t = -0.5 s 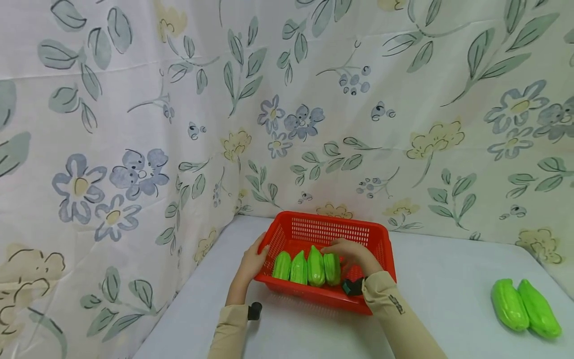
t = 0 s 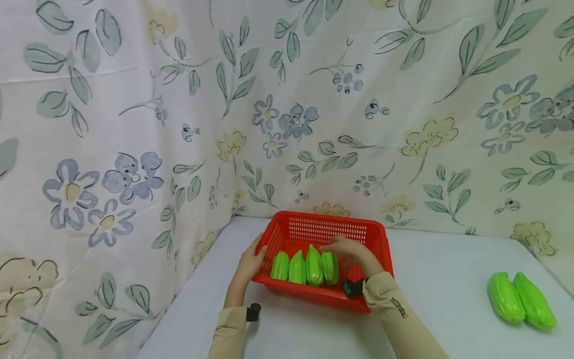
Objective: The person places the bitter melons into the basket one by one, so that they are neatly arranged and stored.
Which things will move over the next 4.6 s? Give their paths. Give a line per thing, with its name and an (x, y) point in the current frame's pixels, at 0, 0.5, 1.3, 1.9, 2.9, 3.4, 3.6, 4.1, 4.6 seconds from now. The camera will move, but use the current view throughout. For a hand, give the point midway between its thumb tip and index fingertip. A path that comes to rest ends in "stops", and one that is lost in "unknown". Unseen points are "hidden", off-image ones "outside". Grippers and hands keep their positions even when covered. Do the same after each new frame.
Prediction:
right hand: (326, 246) (323, 239) (331, 223) (352, 220) (426, 230) (458, 238) (469, 241) (499, 252) (506, 265)

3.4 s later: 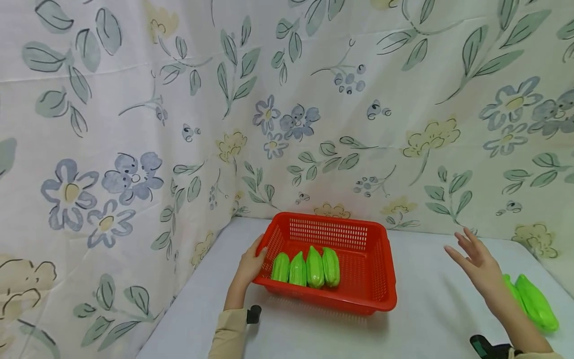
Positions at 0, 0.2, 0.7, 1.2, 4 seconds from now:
green bitter melon: (511, 291) (511, 291) (511, 291) (511, 291) (455, 273)
right hand: (460, 240) (471, 244) (502, 255) (508, 267) (467, 253)

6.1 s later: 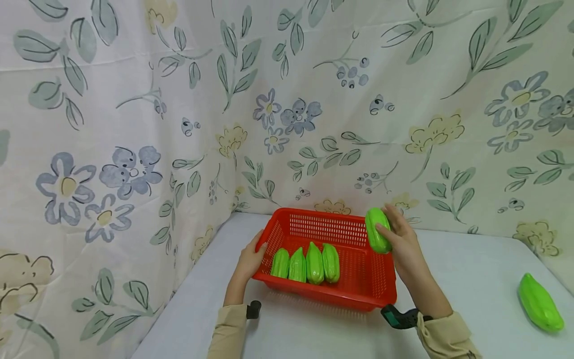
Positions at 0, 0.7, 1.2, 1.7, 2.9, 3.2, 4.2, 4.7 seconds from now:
green bitter melon: (378, 230) (358, 222) (347, 219) (343, 223) (344, 242) (344, 244) (346, 258) (349, 266)
right hand: (383, 213) (362, 205) (351, 203) (346, 210) (344, 228) (343, 230) (341, 239) (343, 244)

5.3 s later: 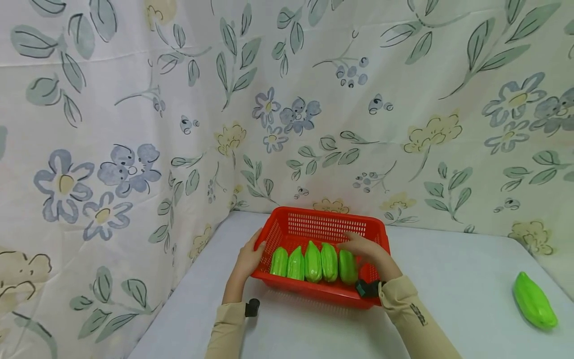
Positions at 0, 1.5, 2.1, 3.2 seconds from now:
right hand: (341, 242) (374, 226) (404, 238) (491, 254)

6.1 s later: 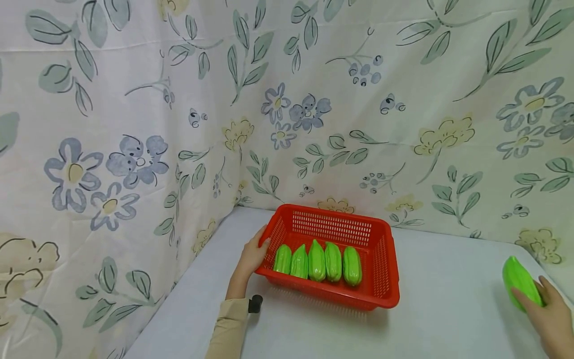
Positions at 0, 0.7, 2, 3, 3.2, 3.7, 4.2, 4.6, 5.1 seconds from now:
green bitter melon: hidden (499, 264) (437, 242) (404, 234) (396, 234) (376, 235) (370, 241) (366, 248) (369, 253)

